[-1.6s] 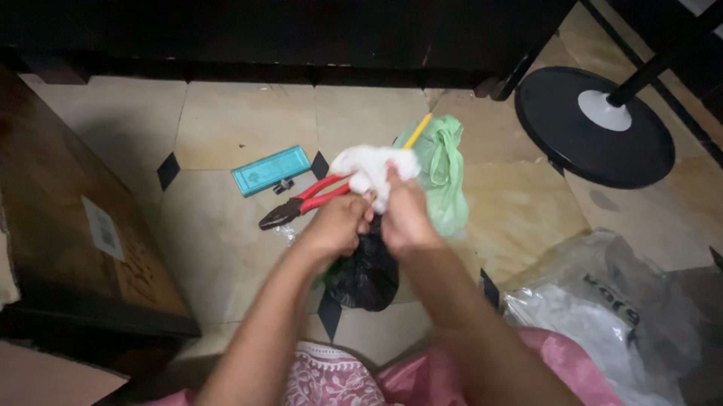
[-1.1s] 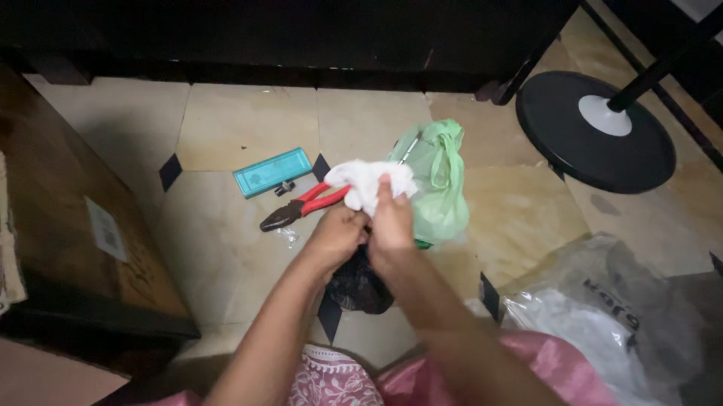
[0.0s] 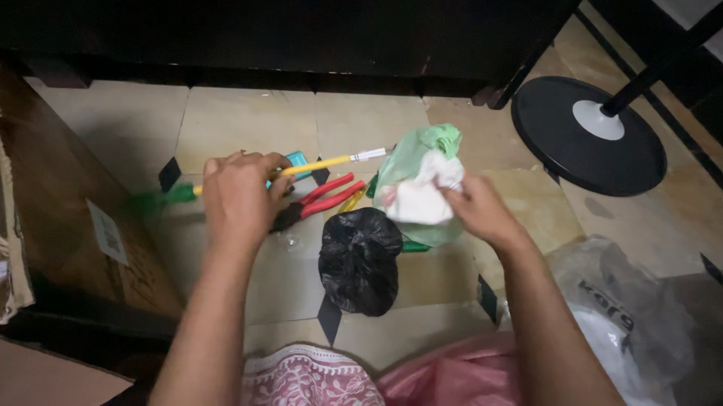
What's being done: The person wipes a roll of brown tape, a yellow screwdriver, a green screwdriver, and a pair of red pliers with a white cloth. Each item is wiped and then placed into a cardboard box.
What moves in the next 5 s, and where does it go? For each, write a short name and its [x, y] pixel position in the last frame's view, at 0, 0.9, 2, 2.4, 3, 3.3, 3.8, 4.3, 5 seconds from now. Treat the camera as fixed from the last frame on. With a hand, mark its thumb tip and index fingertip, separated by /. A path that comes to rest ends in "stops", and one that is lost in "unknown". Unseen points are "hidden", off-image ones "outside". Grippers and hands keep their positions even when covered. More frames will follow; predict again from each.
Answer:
long screwdriver with green handle and yellow shaft: [260, 177] [314, 184] [293, 176] [195, 162] [341, 201] [384, 185] [426, 178] [371, 159] [312, 191]
white cloth: [425, 192] [384, 220] [334, 224] [371, 237] [378, 200] [413, 178] [443, 171] [371, 200] [344, 227]
left hand: [294, 180]/[289, 169] [332, 193]/[326, 187] [292, 165]/[288, 166] [202, 147]/[213, 143] [370, 196]/[358, 172] [372, 197]/[357, 198] [364, 202]/[359, 222] [332, 197]/[347, 192] [307, 169]/[321, 168]
right hand: [441, 186]/[435, 177] [391, 215]/[390, 196] [348, 226]/[354, 199] [376, 225]/[379, 222] [372, 184]/[362, 175] [435, 157]/[414, 152] [456, 150]/[440, 151] [365, 186]/[358, 189] [345, 238]/[349, 208]

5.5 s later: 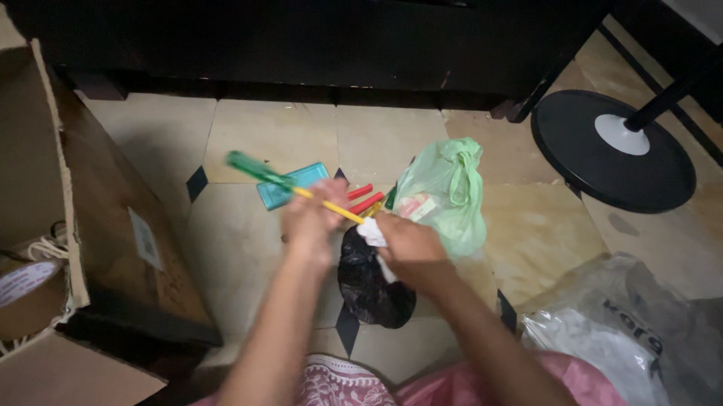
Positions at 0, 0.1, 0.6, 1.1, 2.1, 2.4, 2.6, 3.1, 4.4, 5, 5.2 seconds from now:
long screwdriver with green handle and yellow shaft: [333, 208] [354, 214] [354, 212] [326, 195] [308, 184] [305, 195] [308, 184] [311, 186] [347, 205] [395, 224] [399, 227]
white cloth: [375, 239] [367, 238] [366, 234] [374, 231] [383, 244] [381, 242] [383, 241] [384, 240] [393, 234] [389, 230] [388, 229]
left hand: [323, 185]/[335, 183] [343, 189]/[352, 187] [343, 189]/[351, 185] [320, 180]/[332, 176] [298, 179]/[307, 166] [300, 177]/[292, 187] [303, 177]/[302, 166] [312, 181]/[307, 169] [269, 172]/[270, 179] [314, 190]/[306, 196] [321, 198]/[314, 206]
right hand: [380, 247]/[380, 225] [371, 246]/[374, 224] [371, 247]/[373, 217] [382, 238]/[378, 215] [366, 241]/[362, 241] [374, 243]/[372, 231] [369, 240]/[369, 235] [375, 239]/[372, 233] [395, 243]/[390, 216] [399, 238]/[395, 215] [398, 239]/[397, 219]

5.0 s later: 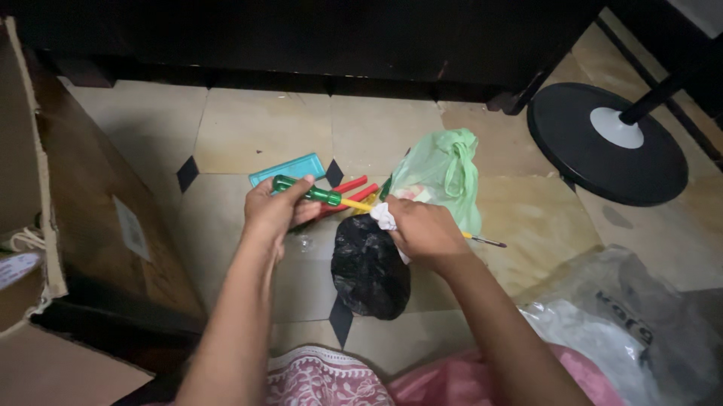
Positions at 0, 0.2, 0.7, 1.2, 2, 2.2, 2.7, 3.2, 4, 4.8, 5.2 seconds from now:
long screwdriver with green handle and yellow shaft: [390, 213] [394, 216] [401, 228] [423, 177] [413, 147] [368, 146] [334, 178] [288, 191] [302, 178] [284, 179] [300, 159]
white cloth: [384, 219] [383, 218] [371, 227] [396, 193] [403, 185] [385, 196] [376, 234] [330, 233] [342, 233] [386, 205] [395, 224]
left hand: [307, 177]/[300, 184] [315, 185]/[308, 194] [342, 217]/[333, 203] [361, 203]/[359, 223] [399, 236]/[376, 249] [386, 242]/[381, 256] [329, 172]/[336, 164] [285, 170]/[281, 185] [304, 169]/[307, 168] [314, 175]/[301, 178] [351, 182]/[333, 161]
right hand: [394, 227]/[391, 203] [393, 229]/[393, 208] [378, 232]/[378, 214] [402, 204]/[389, 182] [399, 174]/[390, 178] [375, 180]/[370, 195] [362, 233]/[351, 227] [351, 239]/[347, 217] [350, 236]/[345, 202] [409, 194]/[402, 185] [414, 190]/[387, 207]

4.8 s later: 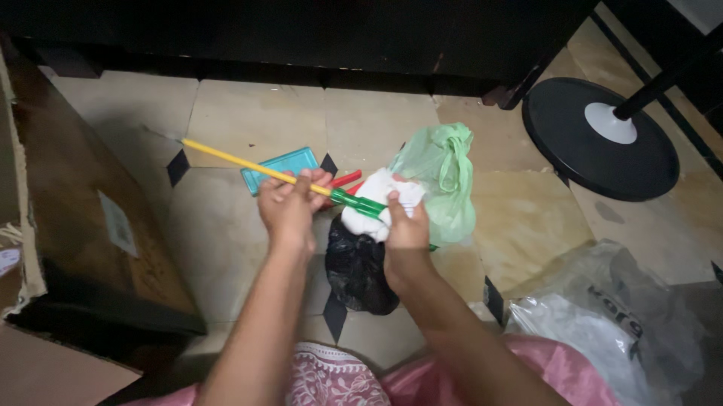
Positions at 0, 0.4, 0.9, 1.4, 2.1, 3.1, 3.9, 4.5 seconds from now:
long screwdriver with green handle and yellow shaft: [277, 175] [293, 154] [263, 176] [314, 148] [285, 188] [334, 156] [402, 180] [350, 185]
white cloth: [380, 201] [389, 220] [375, 195] [375, 222] [329, 240] [393, 185] [391, 192] [348, 169]
left hand: [306, 170]/[294, 173] [345, 177]/[326, 156] [340, 179]/[314, 176] [347, 183]/[341, 181] [259, 166]/[281, 174] [336, 166]/[329, 175] [392, 221]/[389, 246] [332, 185]/[348, 214]
right hand: [403, 190]/[396, 180] [408, 185]/[382, 202] [366, 223]/[376, 178] [356, 233]/[352, 210] [342, 242]/[334, 214] [421, 152]/[390, 159] [394, 174]/[383, 181] [353, 150]/[341, 162]

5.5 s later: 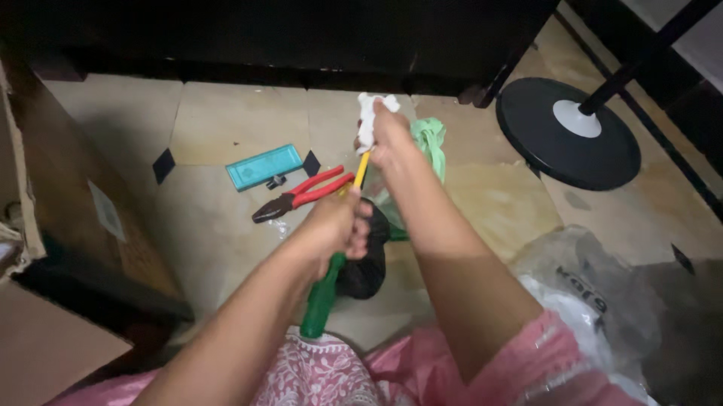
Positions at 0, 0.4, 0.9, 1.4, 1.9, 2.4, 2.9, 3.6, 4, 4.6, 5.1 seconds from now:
long screwdriver with green handle and yellow shaft: [350, 209] [340, 198] [316, 183] [311, 116] [261, 97] [267, 138] [238, 98] outside outside [11, 234] [11, 234]
white cloth: [373, 118] [376, 86] [432, 80] [324, 138] [352, 161] [342, 180] [351, 167] stops
left hand: [353, 190]/[364, 214] [346, 152]/[357, 178] [347, 158]/[337, 166] [306, 84]/[297, 84] [246, 57]/[239, 76] [245, 116]/[244, 118] outside/[18, 20] outside outside outside outside
right hand: [378, 96]/[365, 106] [384, 63]/[368, 70] [445, 54]/[437, 54] [314, 130]/[312, 116] [353, 171]/[361, 152] [348, 189]/[361, 164] [388, 164]/[364, 125] outside [15, 278]/[8, 267] [23, 245]/outside outside

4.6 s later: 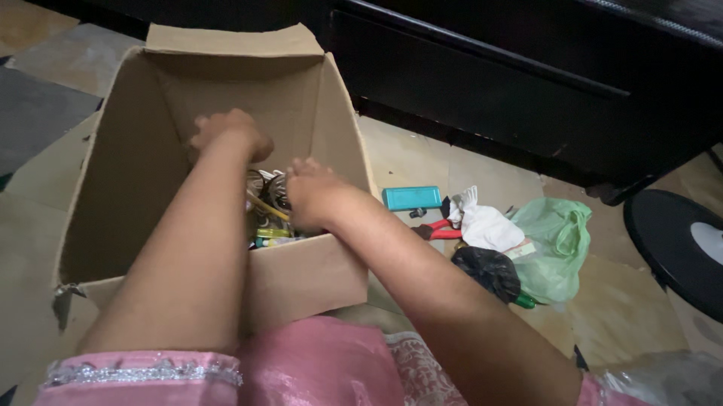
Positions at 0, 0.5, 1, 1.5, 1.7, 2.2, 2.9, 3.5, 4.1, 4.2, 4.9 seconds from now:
white cloth: [487, 224] [487, 224] [487, 224] [487, 224] [487, 224] [482, 224] [529, 237] [512, 238] [506, 241] [523, 243] [498, 246]
red-handled pliers: [435, 231] [435, 231] [435, 231] [435, 231] [435, 231] [443, 228] [485, 213] stops
small black metal socket piece: [417, 212] [417, 212] [417, 212] [417, 212] [417, 212] [417, 212] [434, 219] [453, 226] [487, 222] [478, 224] [483, 227]
left hand: [259, 140]/[231, 118] [267, 139]/[233, 75] [451, 132]/[456, 67] [460, 245]/[462, 213] [448, 258]/[442, 227] [419, 242]/[418, 230] [416, 209]/[415, 205] [456, 232]/[459, 222] [491, 230]/[491, 216] [481, 226]/[485, 215] [487, 229]/[487, 216]
right hand: [297, 210]/[289, 164] [311, 173]/[300, 107] [468, 186]/[492, 136] [491, 268]/[505, 237] [486, 256]/[488, 240] [498, 246]/[502, 238] [543, 219]/[541, 215] [520, 229]/[539, 215] [515, 232]/[514, 217] [530, 233]/[527, 212] [501, 225]/[496, 219]

